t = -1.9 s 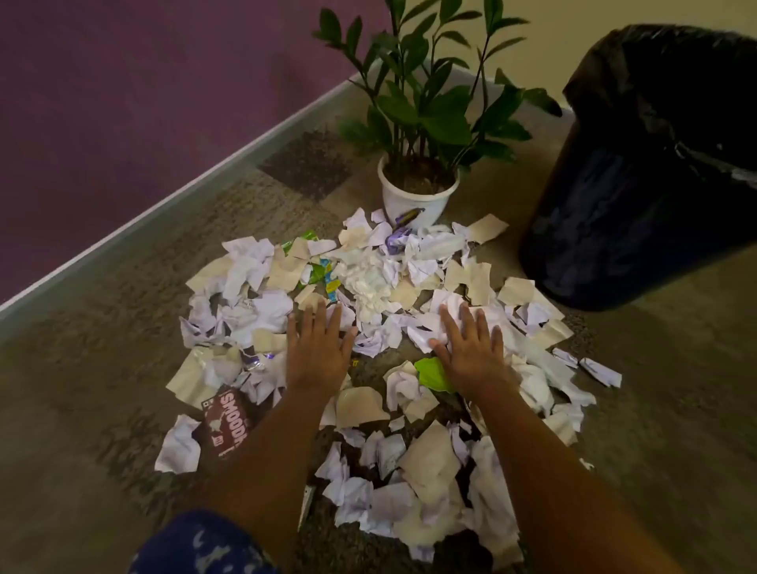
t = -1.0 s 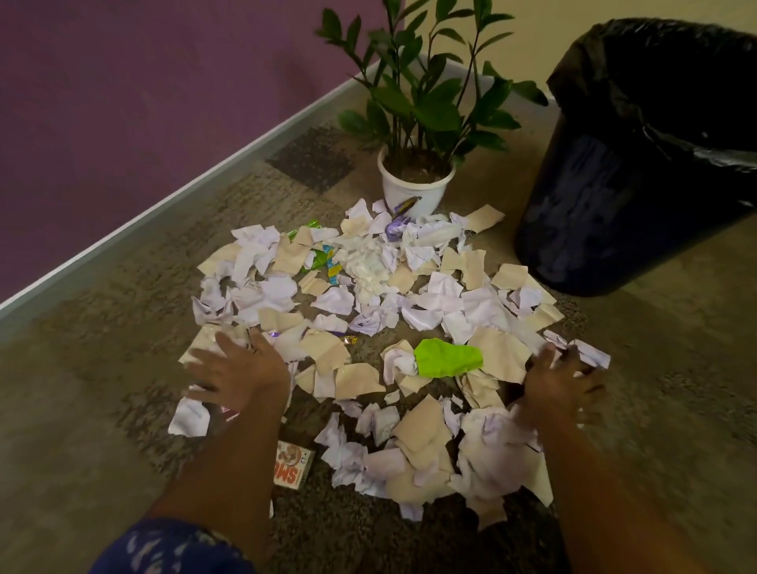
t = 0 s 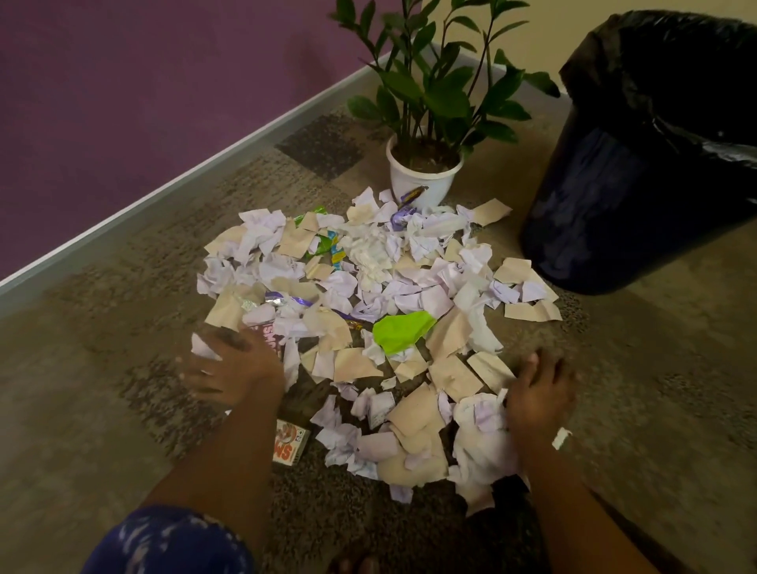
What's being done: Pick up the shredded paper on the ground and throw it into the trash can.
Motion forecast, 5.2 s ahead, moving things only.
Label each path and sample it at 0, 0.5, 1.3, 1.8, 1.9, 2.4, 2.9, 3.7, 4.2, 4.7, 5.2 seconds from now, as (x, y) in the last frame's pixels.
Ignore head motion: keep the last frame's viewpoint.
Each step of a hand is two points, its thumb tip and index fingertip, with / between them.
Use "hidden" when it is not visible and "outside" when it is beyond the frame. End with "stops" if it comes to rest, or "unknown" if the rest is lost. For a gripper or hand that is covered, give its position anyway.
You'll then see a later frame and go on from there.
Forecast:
pile of torn paper scraps: (378, 320) (371, 311) (392, 295) (406, 305) (406, 302) (403, 293) (397, 274) (405, 277) (400, 277) (401, 285) (397, 289)
orange and white Smoodh carton: (287, 443) (287, 443) (287, 443) (295, 376) (296, 363) (353, 337) (360, 319) (369, 324) (361, 336) stops
brown Smoodh carton: (269, 338) (319, 330) (308, 340) (308, 339) (315, 330) (351, 283) (351, 283) (351, 283) (351, 283) (351, 283) hidden
bright green scrap: (402, 330) (389, 328) (427, 287) (427, 287) (427, 287) (427, 287) (427, 287) (427, 287) (427, 287) (427, 287) (406, 244)
handful of beige paper scraps: hidden hidden hidden hidden hidden hidden hidden hidden (471, 324) (472, 316) (481, 300)
left hand: (240, 328)/(211, 333) (292, 298)/(303, 289) (259, 299)/(267, 295) (213, 296)/(235, 295) (215, 298)/(227, 295) (273, 302)/(277, 299) (248, 335)/(225, 333) (343, 312)/(319, 301) (429, 339)/(418, 276) (403, 306)/(394, 297) (392, 289)/(405, 268)
right hand: (531, 356)/(542, 350) (436, 311)/(448, 282) (365, 337)/(361, 315) (266, 455)/(259, 428) (283, 404)/(276, 380) (336, 409)/(324, 384) (392, 368)/(380, 347) (414, 384)/(420, 368) (448, 328)/(492, 300) (471, 322)/(468, 315) (494, 306)/(485, 289)

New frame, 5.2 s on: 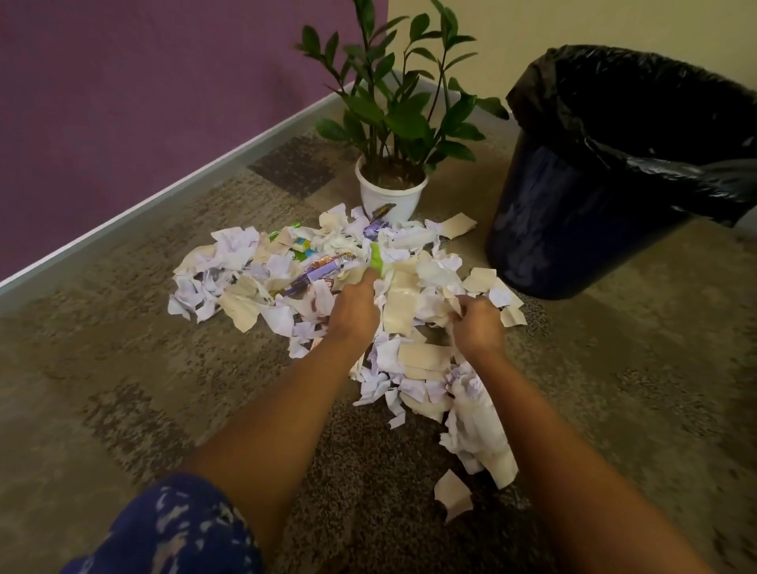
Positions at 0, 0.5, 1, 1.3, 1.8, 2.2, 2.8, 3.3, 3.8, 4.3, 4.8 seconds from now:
pile of torn paper scraps: (373, 302) (394, 318) (394, 318) (394, 318) (394, 318) (394, 318) (394, 318) (377, 321) (380, 332) (386, 338) (379, 329)
bright green scrap: (376, 257) hidden hidden hidden hidden hidden (359, 302) stops
handful of white and beige paper: (360, 277) (419, 213) (581, 12) (635, 21) (623, 112) hidden hidden hidden hidden hidden hidden
handful of beige paper scraps: (451, 308) (491, 207) (674, 62) (649, 144) hidden hidden hidden hidden hidden hidden hidden
crumpled purple and gold wrapper: (376, 221) (376, 221) (376, 221) (376, 221) (376, 221) (376, 221) (376, 221) (376, 221) (376, 221) (387, 235) (392, 233)
left hand: (364, 301)/(376, 280) (404, 189)/(415, 187) outside (627, 5)/outside (652, 91)/(613, 84) (584, 47)/(585, 50) (323, 128)/(323, 125) (332, 195)/(323, 195) (368, 228)/(363, 217) (380, 249)/(379, 246) (370, 219)/(365, 231)
right hand: (462, 313)/(454, 298) (508, 207)/(494, 190) (703, 41)/(684, 48) (657, 113)/(666, 101) (737, 74)/(724, 58) (701, 42)/(680, 35) (464, 156)/(461, 141) (429, 220)/(442, 212) (418, 227)/(425, 214) (424, 258)/(422, 242) (446, 250)/(434, 230)

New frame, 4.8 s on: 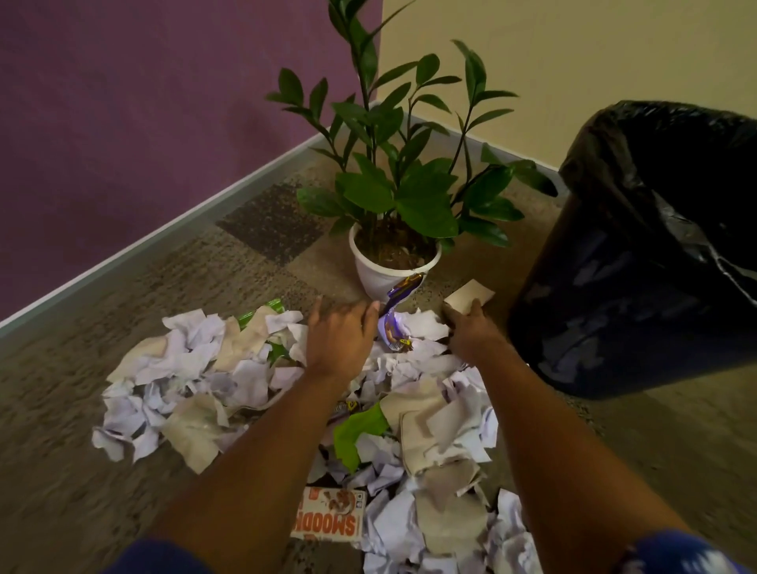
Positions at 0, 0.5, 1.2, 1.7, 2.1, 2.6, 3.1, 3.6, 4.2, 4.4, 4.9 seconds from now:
pile of torn paper scraps: (378, 420) (376, 422) (375, 421) (374, 423) (373, 421) (393, 425) (397, 439) (382, 440) (419, 435) stops
handful of white paper scraps: hidden hidden hidden hidden hidden hidden (310, 335) (310, 345) (327, 331) (338, 298) (541, 104)
handful of crumpled pale paper: hidden hidden hidden hidden hidden hidden hidden (345, 364) (385, 347) (414, 329) (665, 127)
crumpled purple and gold wrapper: (396, 314) (396, 314) (396, 314) (396, 314) (396, 314) (392, 314) (425, 336) (401, 347) hidden hidden hidden
rectangular beige paper scrap: (468, 297) (468, 297) (463, 296) (432, 336) (437, 364) hidden hidden hidden hidden hidden hidden
left hand: (370, 305)/(362, 316) (339, 297)/(336, 312) (337, 295)/(334, 315) (308, 291)/(306, 302) (208, 315)/(156, 326) (298, 336)/(277, 318) (320, 341)/(299, 318) (302, 359)/(292, 345) (290, 315)/(297, 307) (309, 285)/(318, 272) (525, 74)/(519, 54)
right hand: (462, 333)/(445, 303) (451, 323)/(460, 329) (449, 326)/(445, 305) (428, 319)/(451, 347) (435, 307)/(448, 326) (391, 327)/(395, 313) (422, 356)/(428, 350) (359, 386)/(341, 348) (418, 332)/(388, 316) (446, 305)/(418, 288) (720, 97)/(688, 73)

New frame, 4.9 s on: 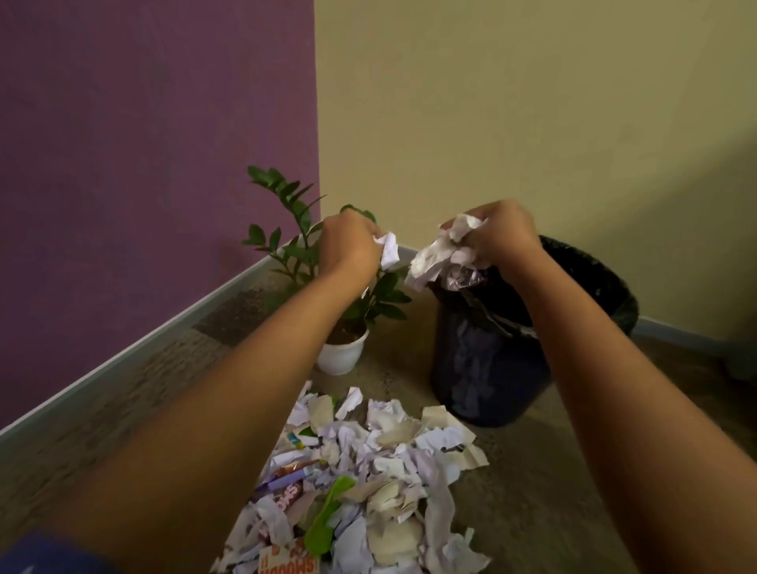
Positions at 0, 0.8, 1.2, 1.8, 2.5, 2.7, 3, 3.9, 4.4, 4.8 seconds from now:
pile of torn paper scraps: (361, 485) (361, 485) (361, 485) (361, 485) (355, 501) (353, 503) (355, 503) (380, 484) stops
handful of white paper scraps: (386, 250) (513, 261) hidden hidden hidden hidden hidden hidden hidden hidden
handful of white paper scraps: hidden hidden hidden hidden (304, 428) (310, 429) (320, 431) (363, 336) (442, 258) (482, 235)
handful of white and beige paper: hidden hidden hidden hidden (364, 428) (360, 431) (366, 426) (423, 306) (517, 248) (524, 304)
left hand: (373, 240)/(372, 229) (506, 251)/(505, 254) (536, 264)/(520, 264) (356, 338)/(345, 333) (326, 451)/(307, 415) (312, 434)/(308, 427) (295, 423)/(302, 416) (349, 292)/(364, 294) (425, 216)/(437, 211) (471, 207)/(476, 197)
right hand: (462, 242)/(450, 232) (575, 268)/(555, 248) (568, 257)/(548, 244) (426, 308)/(420, 292) (353, 457)/(350, 417) (364, 441)/(353, 421) (372, 423)/(366, 415) (437, 281)/(432, 285) (542, 227)/(541, 219) (512, 295)/(514, 282)

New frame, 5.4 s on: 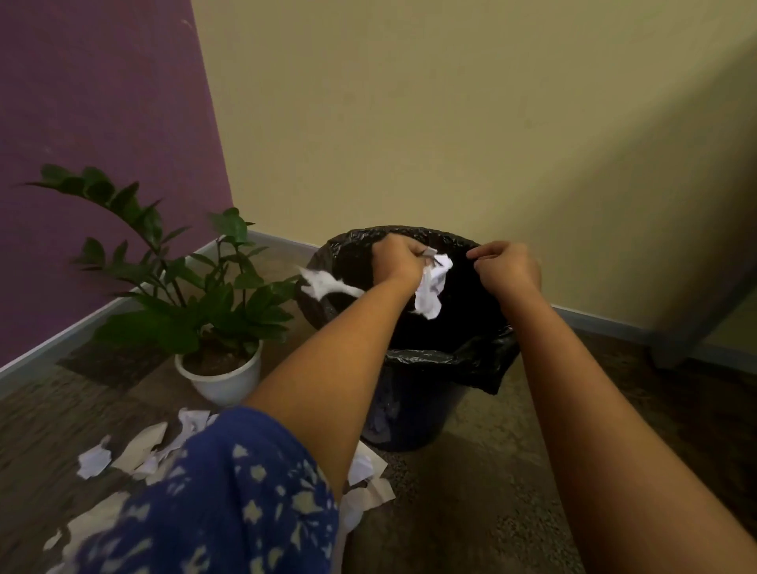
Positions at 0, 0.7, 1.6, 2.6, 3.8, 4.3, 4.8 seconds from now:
pile of torn paper scraps: (355, 491) (355, 491) (240, 558) (254, 570) stops
handful of white and beige paper: hidden hidden (296, 464) (280, 419) (441, 339) hidden hidden
long purple candy wrapper: hidden hidden (229, 466) (218, 445) (343, 221) (416, 284) hidden
left hand: (424, 259)/(427, 255) (349, 244)/(357, 241) (251, 505)/(223, 450) (205, 446)/(212, 445) (339, 236)/(342, 236) (414, 308)/(413, 289) (324, 278)/(320, 283)
right hand: (489, 266)/(466, 254) (409, 248)/(398, 239) (271, 501)/(312, 439) (298, 433)/(293, 416) (404, 316)/(417, 281) (479, 246)/(464, 230) (392, 249)/(391, 236)

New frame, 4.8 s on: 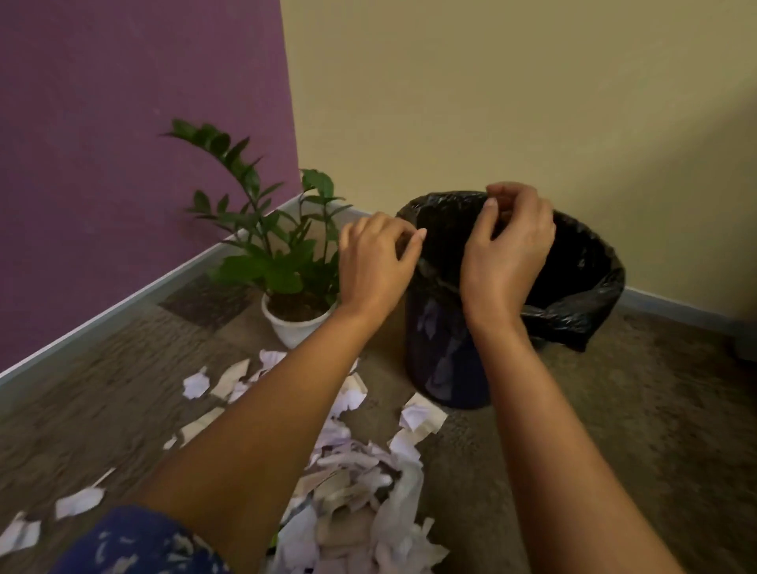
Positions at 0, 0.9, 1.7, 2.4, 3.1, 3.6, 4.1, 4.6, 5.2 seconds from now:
pile of torn paper scraps: (349, 491) (312, 484) (308, 485) (343, 483) stops
handful of white paper scraps: hidden (265, 377) (257, 375) (271, 377) (320, 288) (416, 193) (489, 211) hidden hidden
handful of white paper scraps: hidden (333, 387) (310, 387) (332, 400) (385, 280) (495, 261) hidden hidden hidden
left hand: (420, 230)/(412, 237) (228, 390)/(198, 384) (279, 381)/(264, 357) (244, 373)/(256, 366) (302, 281)/(320, 280) (379, 196)/(404, 190) (449, 218)/(470, 219) (485, 226)/(478, 205) (229, 361)/(222, 358)
right hand: (498, 201)/(495, 189) (382, 418)/(392, 409) (291, 404)/(313, 364) (345, 390)/(329, 382) (403, 260)/(381, 252) (510, 243)/(493, 232) (568, 231)/(551, 207) (542, 206)/(520, 190) (347, 338)/(348, 321)

